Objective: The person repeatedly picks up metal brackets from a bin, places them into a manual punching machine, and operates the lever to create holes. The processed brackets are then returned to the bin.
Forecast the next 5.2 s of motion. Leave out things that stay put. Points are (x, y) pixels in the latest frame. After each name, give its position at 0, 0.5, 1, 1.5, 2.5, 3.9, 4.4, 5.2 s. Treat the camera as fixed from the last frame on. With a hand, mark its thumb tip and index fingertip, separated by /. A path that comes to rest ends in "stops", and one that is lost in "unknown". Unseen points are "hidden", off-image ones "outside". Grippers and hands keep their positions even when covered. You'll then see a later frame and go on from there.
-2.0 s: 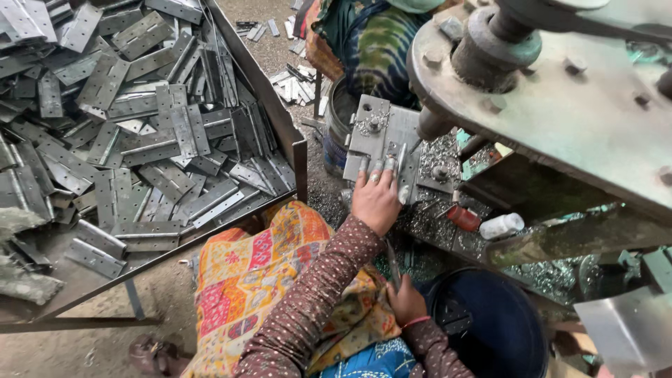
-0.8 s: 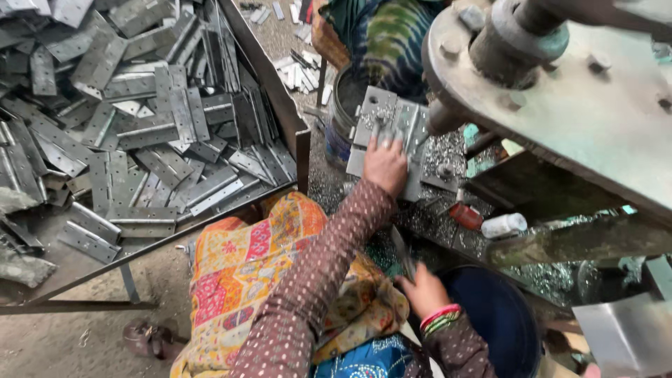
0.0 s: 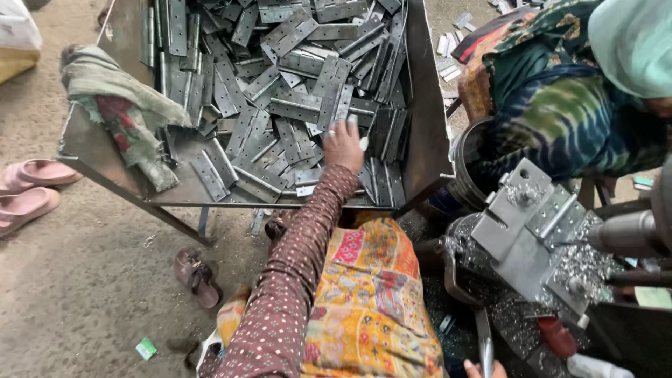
steel hinge bracket: (556, 217) (556, 217) (556, 217) (556, 217) (589, 172) hidden hidden hidden
steel hinge bracket: (335, 107) (346, 109) (498, 216) (535, 232) (542, 210) (544, 193) (535, 206) (488, 210)
metal machine lever handle: (485, 344) (491, 339) (480, 314) (476, 318) (471, 311) (463, 311) (463, 316) (468, 317)
left hand: (360, 135)/(354, 116) (329, 126)/(328, 122) (480, 261)/(483, 250) (504, 260)/(512, 242) (516, 240)/(514, 226) (523, 214)/(518, 212) (511, 237)/(508, 233) (504, 235)/(527, 214)
right hand: (470, 344)/(481, 356) (475, 339)/(488, 351) (464, 329)/(482, 340) (458, 331)/(475, 340) (454, 326)/(468, 334) (446, 329)/(460, 337) (449, 330)/(462, 340) (452, 328)/(466, 338)

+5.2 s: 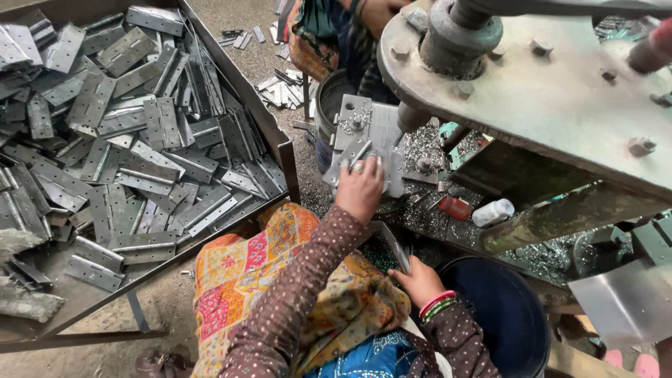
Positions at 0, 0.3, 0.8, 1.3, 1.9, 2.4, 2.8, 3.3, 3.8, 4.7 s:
steel hinge bracket: (352, 163) (357, 171) (384, 161) (385, 162) (384, 146) (390, 127) (390, 121) (381, 131) stops
steel hinge bracket: (147, 175) (147, 175) (147, 175) (147, 175) (147, 175) (147, 175) (147, 175) (147, 175) (156, 178) (378, 170)
metal machine lever handle: (399, 253) (400, 254) (393, 257) (391, 258) (400, 255) (403, 252) (394, 258) (423, 259) (425, 258) (396, 251)
left hand: (372, 175)/(377, 148) (375, 189)/(362, 173) (380, 185)/(377, 174) (379, 185)/(376, 174) (379, 170)/(377, 161) (386, 159)/(383, 153) (391, 156)/(389, 147) (182, 181)/(163, 168) (167, 180)/(162, 173) (373, 199)/(372, 183)
right hand: (392, 271)/(407, 270) (393, 271)/(409, 269) (388, 273)/(400, 271) (387, 275)/(400, 273) (397, 273)/(411, 272) (399, 275)/(414, 274) (389, 279)/(400, 280) (407, 264)/(417, 267) (411, 266)/(422, 267) (392, 271)/(408, 268)

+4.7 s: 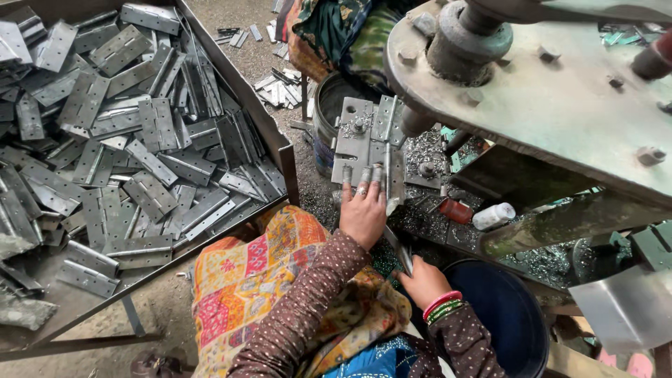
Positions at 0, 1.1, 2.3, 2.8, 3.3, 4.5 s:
steel hinge bracket: (391, 120) (390, 99) hidden hidden hidden hidden
steel hinge bracket: (386, 171) (389, 138) (400, 202) (363, 170) (388, 164) (388, 140)
left hand: (381, 200)/(380, 184) (387, 171)/(384, 166) (383, 223)/(387, 208) (385, 184)/(371, 166) (384, 188)/(380, 179) (386, 165)/(382, 159)

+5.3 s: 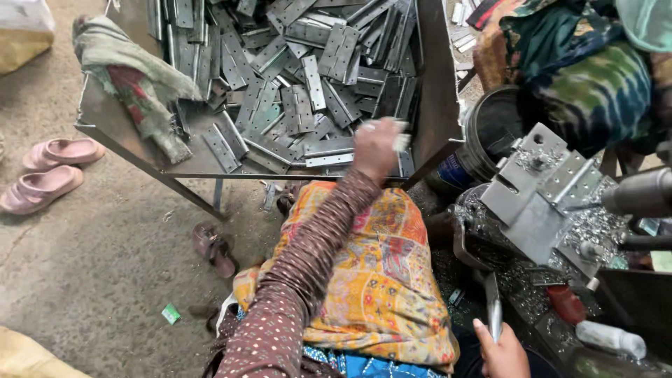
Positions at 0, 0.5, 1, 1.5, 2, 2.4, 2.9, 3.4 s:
steel hinge bracket: (570, 181) (570, 181) (570, 181) (570, 181) (570, 181) (585, 167) hidden hidden
steel hinge bracket: (329, 152) (336, 141) (531, 184) (538, 214) (544, 216) (550, 213) (559, 194) (563, 179)
metal machine lever handle: (494, 309) (492, 307) (482, 298) (470, 302) (466, 295) (474, 299) stops
left hand: (397, 143)/(397, 135) (340, 140)/(344, 134) (518, 209)/(518, 169) (538, 229)/(528, 206) (523, 226)/(522, 210) (521, 226)/(525, 213) (527, 215)/(527, 206) (534, 204)/(531, 198)
right hand: (477, 324)/(485, 340) (476, 319)/(480, 328) (467, 310)/(479, 318) (457, 313)/(469, 320) (449, 311)/(459, 316) (459, 313)/(471, 321) (459, 312)/(471, 318) (455, 314)/(467, 322)

